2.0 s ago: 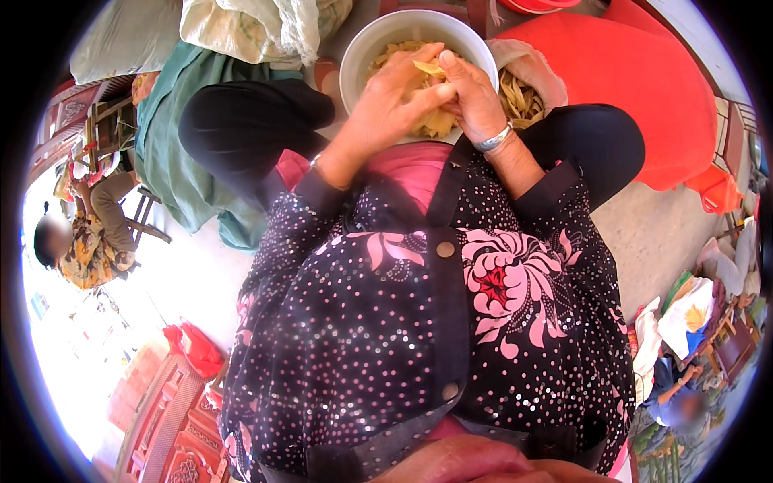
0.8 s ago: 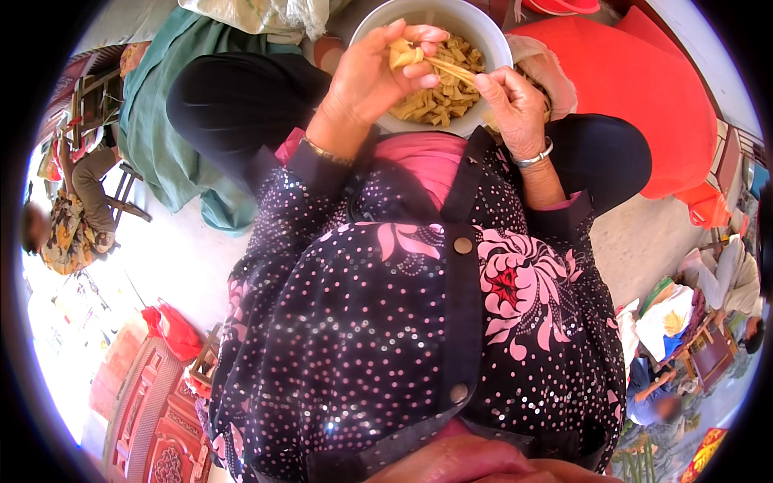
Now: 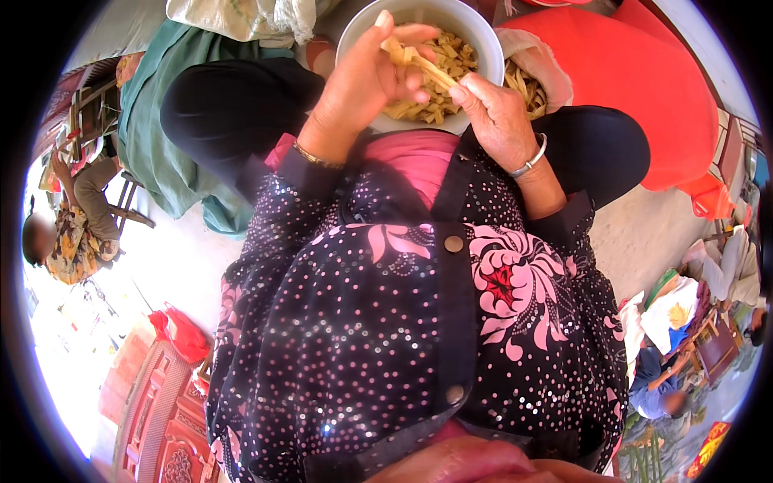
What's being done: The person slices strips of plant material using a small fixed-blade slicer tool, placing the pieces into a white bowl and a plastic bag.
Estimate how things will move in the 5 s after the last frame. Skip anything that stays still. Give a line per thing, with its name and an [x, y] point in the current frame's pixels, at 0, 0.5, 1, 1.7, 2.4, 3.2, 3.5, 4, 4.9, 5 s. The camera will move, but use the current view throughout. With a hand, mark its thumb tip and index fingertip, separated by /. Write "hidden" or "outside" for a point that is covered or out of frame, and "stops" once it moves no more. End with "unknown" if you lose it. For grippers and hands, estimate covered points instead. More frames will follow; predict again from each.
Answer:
knotted yellow plant strip: [425, 66] [423, 68] [428, 78] [460, 100] [466, 60] [440, 36] [435, 39] [435, 44] [447, 54] [448, 52]
left hand: [388, 21]/[436, 40] [429, 57]/[435, 64] [412, 57]/[418, 58] [422, 18]/[447, 29] [453, 60]/[495, 63] [433, 36]/[436, 41] [429, 28]/[438, 30] [431, 50]/[438, 46] [448, 55]/[453, 41] [448, 55]/[454, 41]
right hand: [453, 93]/[463, 101] [457, 93]/[467, 95] [465, 102]/[480, 106] [473, 106]/[481, 97] [487, 52]/[470, 34] [440, 57]/[446, 57] [430, 61]/[439, 44] [438, 59]/[447, 56] [468, 44]/[452, 43] [462, 47]/[446, 45]

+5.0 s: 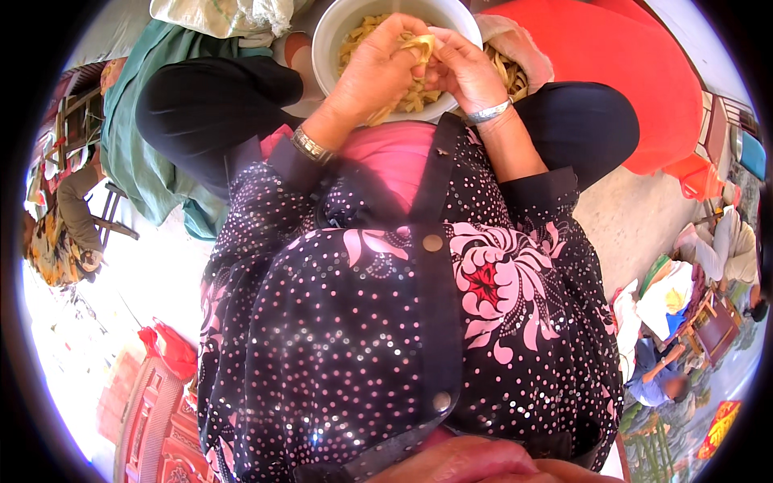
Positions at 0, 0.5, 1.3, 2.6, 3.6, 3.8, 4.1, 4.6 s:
knotted yellow plant strip: [422, 46] [426, 49] [446, 47] [435, 53] [463, 43] [461, 45] [455, 33] hidden
left hand: [421, 49]/[427, 34] [430, 53]/[436, 36] [427, 57]/[446, 47] [414, 47]/[426, 33] [431, 37]/[436, 15] [435, 39]/[438, 18] [420, 17]/[419, 5] unknown
right hand: [436, 39]/[419, 39] [441, 38]/[432, 44] [469, 31]/[460, 34] [441, 37]/[416, 52] [502, 15]/[457, 30] [474, 28]/[462, 38] [462, 21]/[470, 27] unknown

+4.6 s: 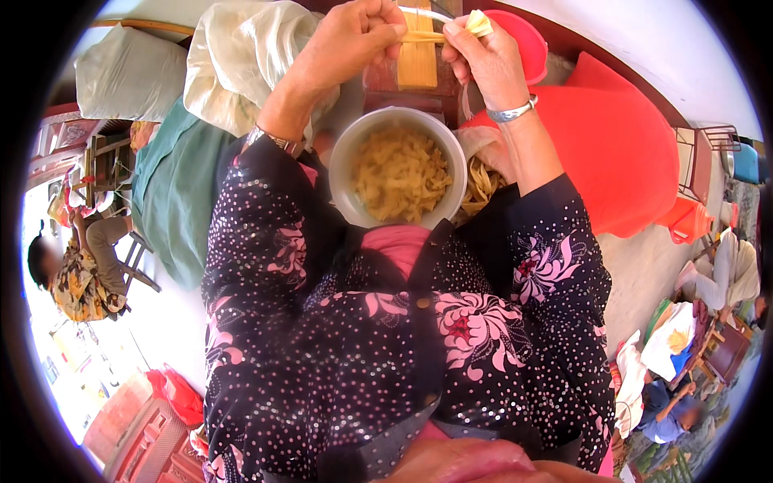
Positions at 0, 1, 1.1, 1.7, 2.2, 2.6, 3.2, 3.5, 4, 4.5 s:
knotted yellow plant strip: [435, 36] [425, 43] [426, 43] [418, 29] hidden hidden hidden hidden hidden hidden
left hand: [405, 26]/[404, 31] [421, 38]/[416, 38] [420, 37]/[418, 33] [398, 23]/[401, 21] [400, 68]/[405, 67] [427, 149]/[442, 138] [429, 145]/[442, 133] [440, 155]/[451, 143] [443, 175]/[452, 158] [443, 183]/[450, 175]
right hand: [450, 27]/[447, 34] [433, 43]/[431, 42] [438, 38]/[437, 39] [432, 27]/[432, 28] [532, 35]/[525, 24] [502, 137]/[499, 136] [491, 205]/[488, 204] [495, 222]/[495, 219] [495, 214]/[500, 206] [488, 228]/[500, 228]

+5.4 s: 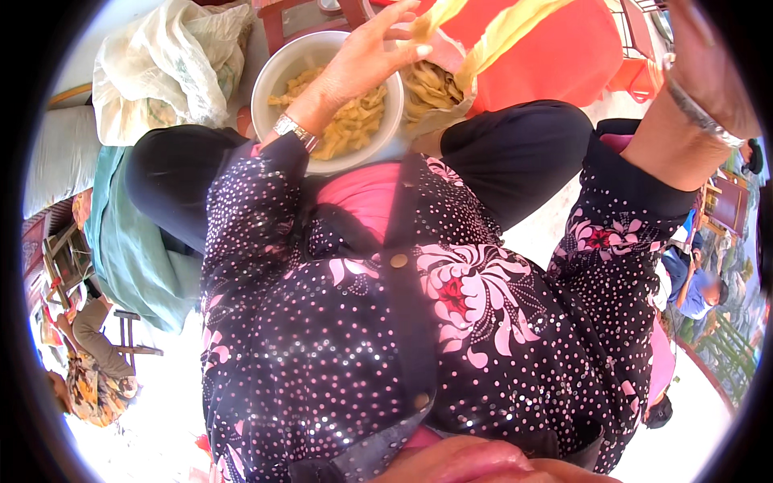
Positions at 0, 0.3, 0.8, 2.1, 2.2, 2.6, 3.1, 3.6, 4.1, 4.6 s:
bunch of long yellow plant strips: [471, 59] [484, 44] [475, 39] [458, 57] [456, 54] [446, 53] [430, 54] [418, 60] [415, 59] [423, 58]
long yellow plant strip: hidden hidden hidden hidden hidden hidden hidden [421, 70] [404, 82] [409, 71]
left hand: [428, 49]/[419, 5] [434, 53]/[423, 26] outside [399, 26]/[403, 36] [408, 27]/[414, 35] [454, 53]/[454, 50] [439, 52]/[435, 65] [405, 52]/[425, 71] [391, 75]/[402, 99] [389, 80]/[403, 96]

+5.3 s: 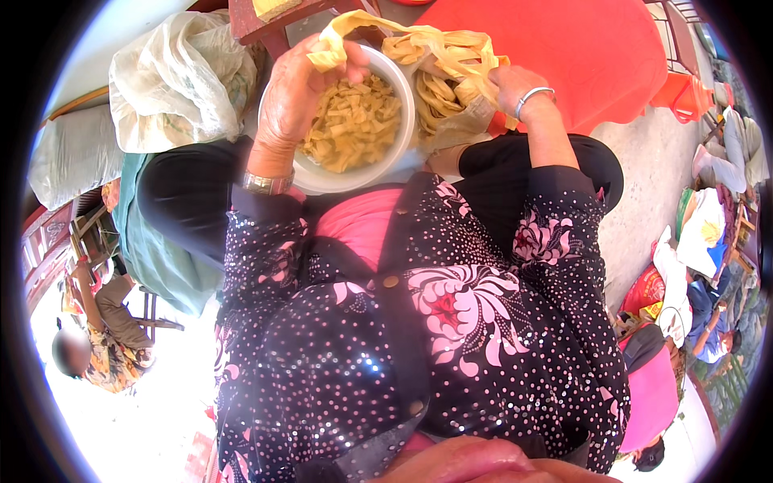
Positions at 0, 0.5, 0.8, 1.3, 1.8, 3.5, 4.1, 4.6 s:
bunch of long yellow plant strips: [457, 58] [480, 67] [451, 51] [444, 76] [448, 78] [481, 79] stops
long yellow plant strip: [368, 22] [471, 46] [405, 65] [456, 27] [451, 15] [408, 27] [428, 39] [366, 53]
left hand: [319, 45]/[346, 61] [464, 54]/[469, 57] [525, 88]/[514, 81] [401, 62]/[412, 62] [465, 74]/[461, 65] [393, 30]/[412, 61] [417, 61]/[434, 95] [339, 29]/[363, 40]
right hand: [502, 87]/[501, 87] [451, 107]/[446, 105] [414, 80]/[405, 76] [493, 9]/[482, 0] [480, 5]/outside outside outside/[413, 11] [379, 43]/[362, 59]

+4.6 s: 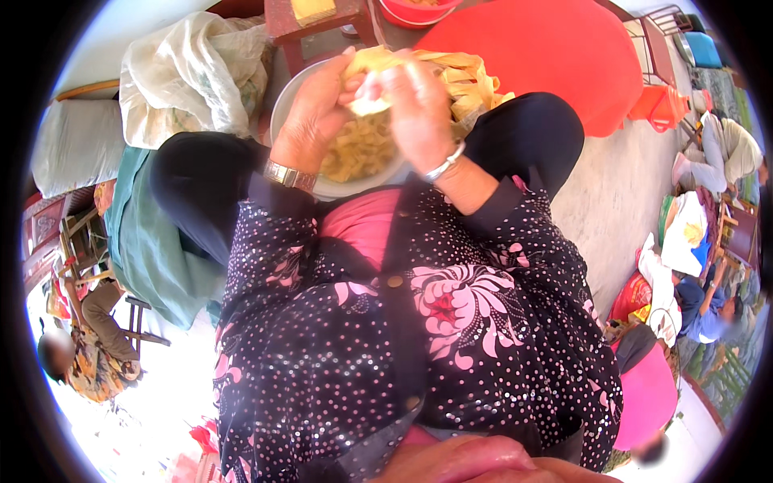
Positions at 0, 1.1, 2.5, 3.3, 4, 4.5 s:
long yellow plant strip: [372, 72] [335, 7] [332, 29] [331, 61] [333, 93] [304, 69]
left hand: [346, 50]/[366, 61] outside outside [237, 46]/[289, 41] [321, 78]/[326, 81] [273, 60]/[281, 62]
right hand: [390, 63]/[372, 77] outside/[337, 8] [347, 4]/[342, 11] [403, 67]/[422, 68] [366, 99]/[363, 96] [348, 65]/[366, 78]

